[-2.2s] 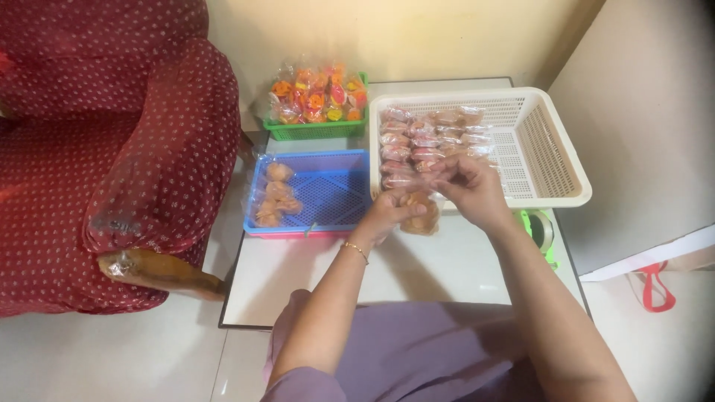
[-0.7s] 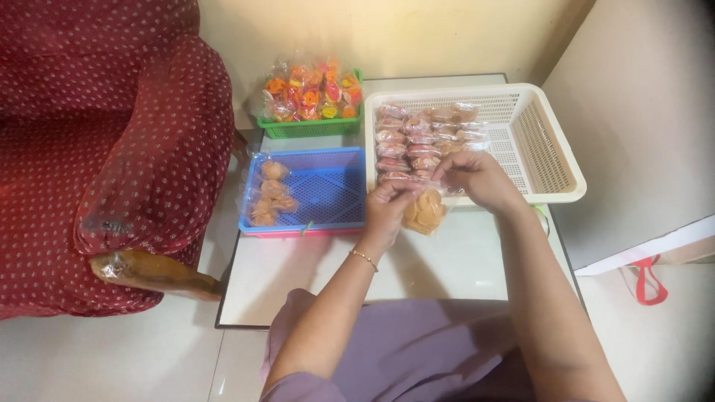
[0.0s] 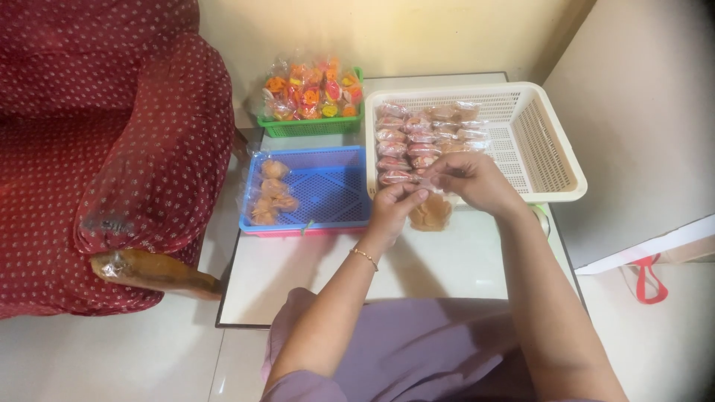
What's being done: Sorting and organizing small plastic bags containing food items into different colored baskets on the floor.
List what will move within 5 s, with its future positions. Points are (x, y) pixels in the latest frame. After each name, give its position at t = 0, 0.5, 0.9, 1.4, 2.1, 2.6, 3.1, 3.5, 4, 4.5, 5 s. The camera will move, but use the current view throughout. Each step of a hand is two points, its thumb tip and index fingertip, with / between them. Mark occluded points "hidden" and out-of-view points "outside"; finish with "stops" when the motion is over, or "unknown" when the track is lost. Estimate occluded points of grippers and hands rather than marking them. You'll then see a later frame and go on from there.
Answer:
clear plastic bag of tan snacks: (430, 209) (419, 195) (413, 194) (411, 197) (407, 192) (405, 192) (405, 192) (402, 185) stops
left hand: (429, 193)/(425, 191) (414, 180)/(410, 185) (406, 174)/(403, 176) (409, 165)/(407, 159) (401, 156)/(400, 153) (396, 149)/(395, 157) (403, 156)/(405, 153) (402, 158)/(408, 151) (418, 165)/(415, 146) (402, 161)/(401, 155) (403, 162)/(403, 162)
right hand: (436, 182)/(430, 180) (443, 154)/(446, 134) (413, 175)/(415, 175) (417, 177)/(417, 178) (417, 172)/(414, 160) (418, 173)/(411, 173) (417, 170)/(411, 173) (413, 167)/(419, 161) (418, 173)/(417, 168) (417, 174)/(417, 155) (429, 160)/(421, 149)

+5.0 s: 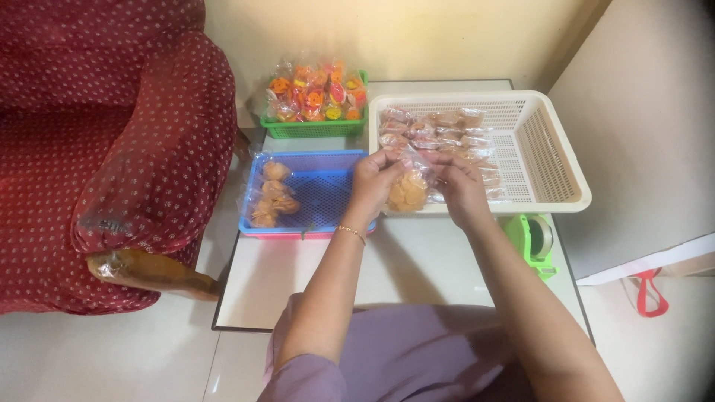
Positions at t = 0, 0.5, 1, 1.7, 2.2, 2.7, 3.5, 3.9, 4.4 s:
clear plastic bag of tan snacks: (408, 188) (415, 195) (415, 195) (415, 193) (415, 192) (420, 190) (423, 189) (421, 187) (424, 182)
left hand: (407, 166)/(407, 166) (417, 172)/(419, 158) (415, 169)/(419, 160) (420, 171)/(417, 145) (420, 170)/(411, 140) (416, 173)/(414, 160) (417, 164)/(421, 156) (417, 163)/(420, 156) (423, 167)/(419, 159)
right hand: (433, 165)/(426, 153) (426, 169)/(425, 159) (430, 168)/(427, 163) (419, 180)/(420, 169) (423, 176)/(427, 172) (430, 170)/(433, 163) (437, 172)/(431, 170) (444, 172)/(432, 170) (449, 157)/(445, 151)

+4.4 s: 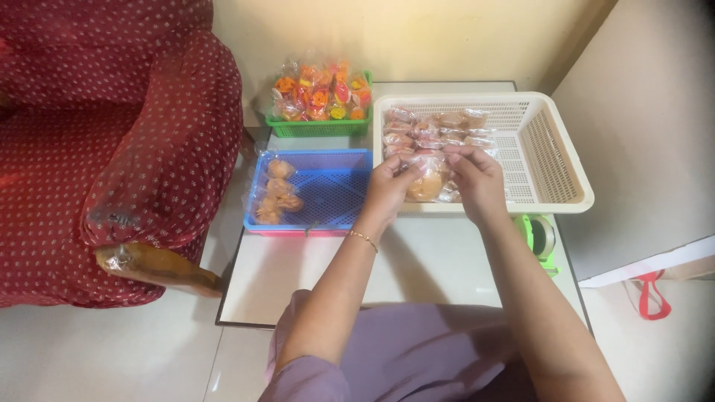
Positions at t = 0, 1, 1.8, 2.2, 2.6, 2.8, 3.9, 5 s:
clear plastic bag of tan snacks: (426, 181) (428, 183) (452, 192) (487, 206) (490, 206) (490, 205) (487, 200) (480, 176)
left hand: (425, 167)/(421, 159) (426, 164)/(424, 161) (448, 173)/(446, 169) (486, 188)/(483, 186) (489, 190)/(487, 188) (488, 188)/(486, 186) (486, 185)/(482, 182) (474, 181)/(477, 176)
right hand: (451, 157)/(447, 150) (444, 162)/(442, 166) (539, 198)/(538, 196) (543, 250)/(550, 251) (549, 246)/(553, 248) (551, 253)/(558, 255) (563, 268)/(562, 265) (479, 181)/(505, 161)

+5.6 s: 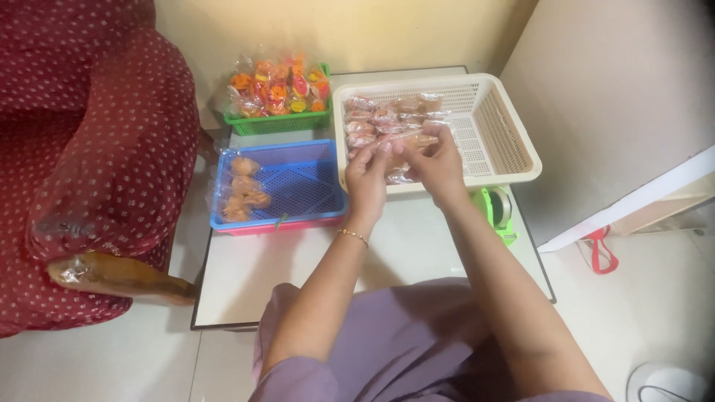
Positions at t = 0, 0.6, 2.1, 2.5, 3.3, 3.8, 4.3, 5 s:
clear plastic bag of tan snacks: (408, 143) (390, 136) (377, 145) (382, 145) (433, 106) (421, 120) (412, 124) (414, 116)
left hand: (390, 143)/(391, 139) (379, 144)/(380, 126) (383, 153)/(370, 145) (387, 163)/(373, 147) (426, 113)/(420, 105) (411, 125)/(408, 122) (400, 139)/(400, 133) (254, 146)/(254, 140)
right hand: (400, 148)/(423, 134) (376, 158)/(396, 134) (385, 162)/(393, 145) (378, 159)/(393, 138) (434, 117)/(435, 102) (425, 130)/(418, 120) (417, 132)/(411, 115) (338, 137)/(332, 126)

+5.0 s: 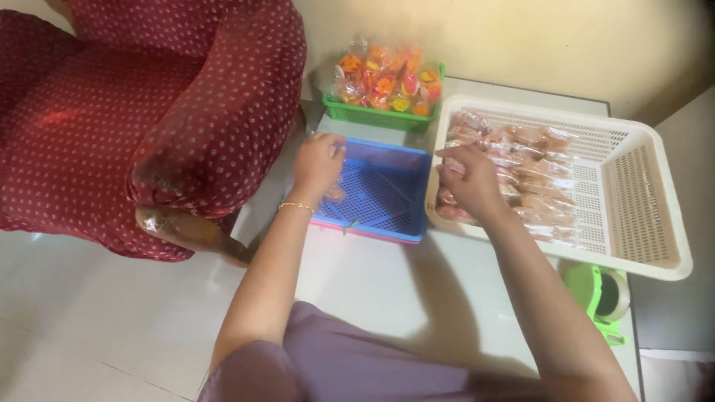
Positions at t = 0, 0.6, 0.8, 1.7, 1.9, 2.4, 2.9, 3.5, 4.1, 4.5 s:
clear plastic bag of tan snacks: (330, 158) (336, 156) (340, 151) (482, 225) (489, 229) (496, 241) (488, 254) (491, 260) stops
left hand: (343, 152)/(344, 146) (319, 143)/(322, 148) (316, 142)/(319, 145) (477, 248)/(478, 211) (481, 253)/(476, 217) (500, 245)/(488, 219) (492, 222)/(492, 221) (497, 229)/(493, 224) (493, 226)/(487, 222) (496, 232)/(490, 228)
right hand: (439, 170)/(436, 155) (353, 154)/(355, 152) (360, 144)/(364, 147) (518, 212)/(529, 210) (546, 230)/(547, 220) (527, 221)/(522, 219) (531, 217)/(523, 219) (512, 236)/(513, 233) (521, 231)/(519, 231) (523, 230)/(522, 232)

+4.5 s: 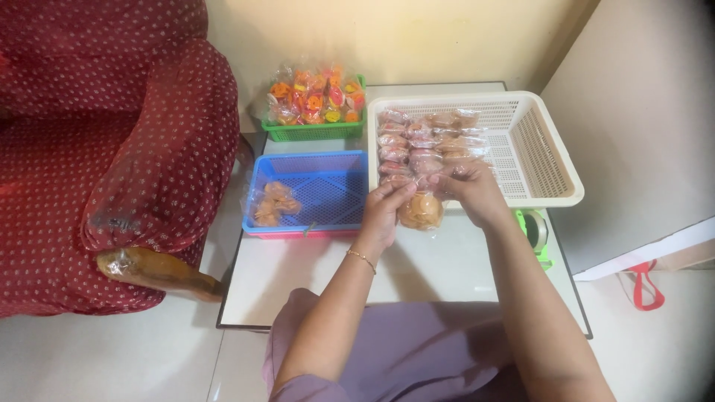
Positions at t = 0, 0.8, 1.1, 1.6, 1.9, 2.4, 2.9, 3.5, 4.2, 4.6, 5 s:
clear plastic bag of tan snacks: (421, 208) (423, 216) (423, 215) (425, 213) (422, 208) (414, 201) (409, 216) (397, 214) (397, 212) (398, 205) (399, 204)
left hand: (415, 185)/(411, 184) (424, 194)/(421, 186) (421, 191)/(419, 187) (427, 196)/(425, 194) (421, 191)/(417, 188) (409, 179)/(404, 179) (404, 177)/(401, 169) (387, 173)/(384, 176) (396, 170)/(393, 170) (391, 169)/(390, 164) (396, 172)/(395, 169)
right hand: (435, 178)/(435, 181) (451, 179)/(441, 177) (448, 183)/(439, 184) (442, 184)/(435, 174) (464, 156)/(470, 134) (421, 177)/(419, 175) (407, 194)/(406, 189) (404, 194)/(396, 181) (416, 200)/(397, 195) (415, 193)/(414, 180) (415, 181)/(411, 177)

